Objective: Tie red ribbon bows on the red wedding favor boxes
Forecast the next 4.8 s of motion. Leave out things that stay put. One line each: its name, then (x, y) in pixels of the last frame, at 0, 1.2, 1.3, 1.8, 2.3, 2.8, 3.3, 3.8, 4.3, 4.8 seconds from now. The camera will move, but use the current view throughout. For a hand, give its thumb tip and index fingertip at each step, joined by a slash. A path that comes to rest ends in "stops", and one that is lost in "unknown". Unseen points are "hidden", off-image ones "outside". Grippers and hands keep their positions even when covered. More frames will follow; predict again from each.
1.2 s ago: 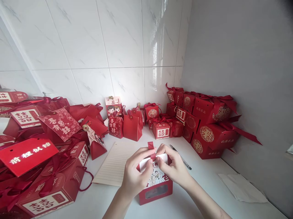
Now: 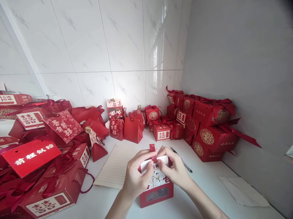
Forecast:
red windowed favor box with wedding couple card and ribbon tab: (157, 183) (156, 183) (156, 183) (154, 184) (152, 185) (154, 187) (157, 200) outside outside outside
left hand: (152, 161)/(158, 153) (152, 161)/(158, 153) (153, 161)/(158, 153) (153, 161)/(152, 155) (156, 160)/(155, 163) (158, 162)/(156, 162) (159, 167)/(157, 169) (150, 189)/(150, 193) (150, 186)/(150, 189) (150, 187)/(147, 197)
right hand: (158, 160)/(160, 164) (157, 159)/(157, 163) (157, 158)/(156, 163) (153, 149)/(154, 150) (150, 150)/(153, 155) (156, 160)/(155, 151) (150, 160)/(156, 164) (142, 181)/(147, 186) (142, 176)/(146, 178) (152, 170)/(151, 162)

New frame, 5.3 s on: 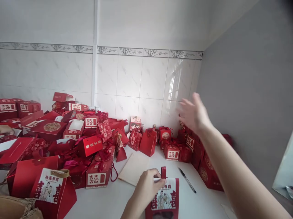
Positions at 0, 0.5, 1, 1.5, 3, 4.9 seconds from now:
red windowed favor box with wedding couple card and ribbon tab: (163, 201) (163, 203) (166, 207) (166, 208) (162, 204) (166, 210)
left hand: (164, 180)/(162, 184) (165, 180)/(163, 184) (163, 182)/(165, 183) (164, 182)/(163, 185) (170, 189)/(168, 187) outside/(153, 189)
right hand: (186, 87)/(174, 92) (162, 172)/(163, 174) (165, 170)/(164, 175) (165, 169)/(164, 176) (165, 174)/(165, 174) (171, 186)/(169, 182)

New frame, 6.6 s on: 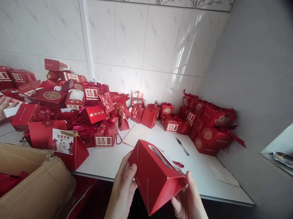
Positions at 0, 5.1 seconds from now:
red windowed favor box with wedding couple card and ribbon tab: (157, 175) (176, 163)
left hand: (136, 161)/(134, 148) (166, 186)/(161, 176)
right hand: (182, 169)/(169, 166) (186, 160)/(182, 159)

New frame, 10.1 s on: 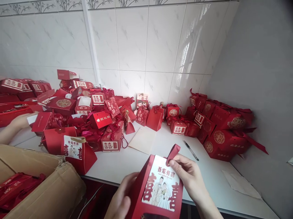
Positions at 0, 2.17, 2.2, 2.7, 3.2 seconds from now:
red windowed favor box with wedding couple card and ribbon tab: (158, 192) (162, 174) (162, 174) (161, 173) (157, 166)
left hand: (129, 193)/(138, 173) (158, 195)/(156, 169) (158, 195)/(154, 168) (155, 196)/(161, 175) (113, 175)/(123, 164)
right hand: (170, 160)/(171, 169) (170, 174)/(163, 169) (170, 174)/(164, 169) (172, 172)/(171, 170) (176, 164)/(179, 167)

